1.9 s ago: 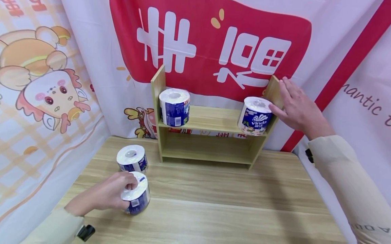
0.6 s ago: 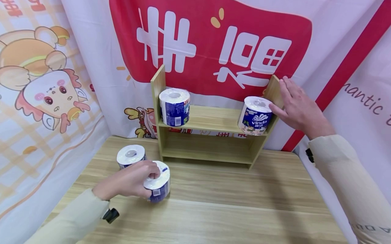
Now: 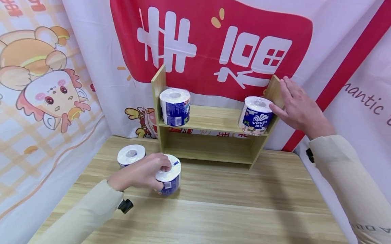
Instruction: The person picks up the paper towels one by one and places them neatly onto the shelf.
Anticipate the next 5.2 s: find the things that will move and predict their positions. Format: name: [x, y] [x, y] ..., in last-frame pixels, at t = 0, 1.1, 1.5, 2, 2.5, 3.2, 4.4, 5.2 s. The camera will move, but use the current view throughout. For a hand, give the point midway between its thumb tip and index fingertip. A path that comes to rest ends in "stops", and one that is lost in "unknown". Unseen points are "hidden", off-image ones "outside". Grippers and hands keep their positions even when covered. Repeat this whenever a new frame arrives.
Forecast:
toilet paper roll in blue wrapper: [167, 175] [177, 160] [178, 155] [179, 151] [177, 148] [179, 145] [177, 143] [176, 143]
left hand: [163, 179] [174, 162] [174, 156] [175, 152] [175, 148] [177, 145] [176, 142] [165, 140]

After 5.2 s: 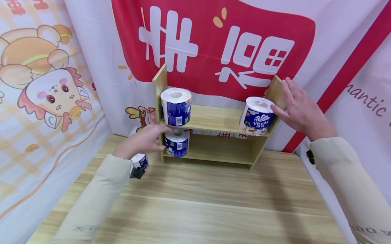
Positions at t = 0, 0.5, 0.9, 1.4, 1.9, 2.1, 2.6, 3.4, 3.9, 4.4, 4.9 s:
toilet paper roll in blue wrapper: [137, 163] [137, 163] [137, 163] [137, 163] [137, 163] [137, 163] [137, 161] [138, 161] [139, 163] [144, 170] [152, 172]
left hand: [165, 139] [147, 144] [135, 152] [133, 158] [133, 159] [132, 160] [133, 162] [134, 161] [133, 165] [138, 172] [143, 174]

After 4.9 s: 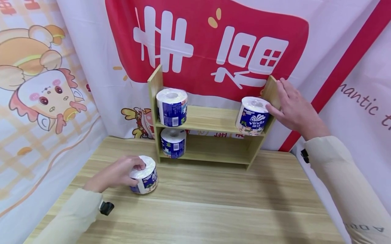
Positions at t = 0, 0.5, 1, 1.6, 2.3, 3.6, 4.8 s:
toilet paper roll in blue wrapper: [144, 175] [153, 177] [167, 178] [185, 179] [202, 179] [230, 165] [239, 154]
left hand: [139, 176] [148, 177] [163, 178] [181, 180] [199, 179] [228, 166] [237, 154]

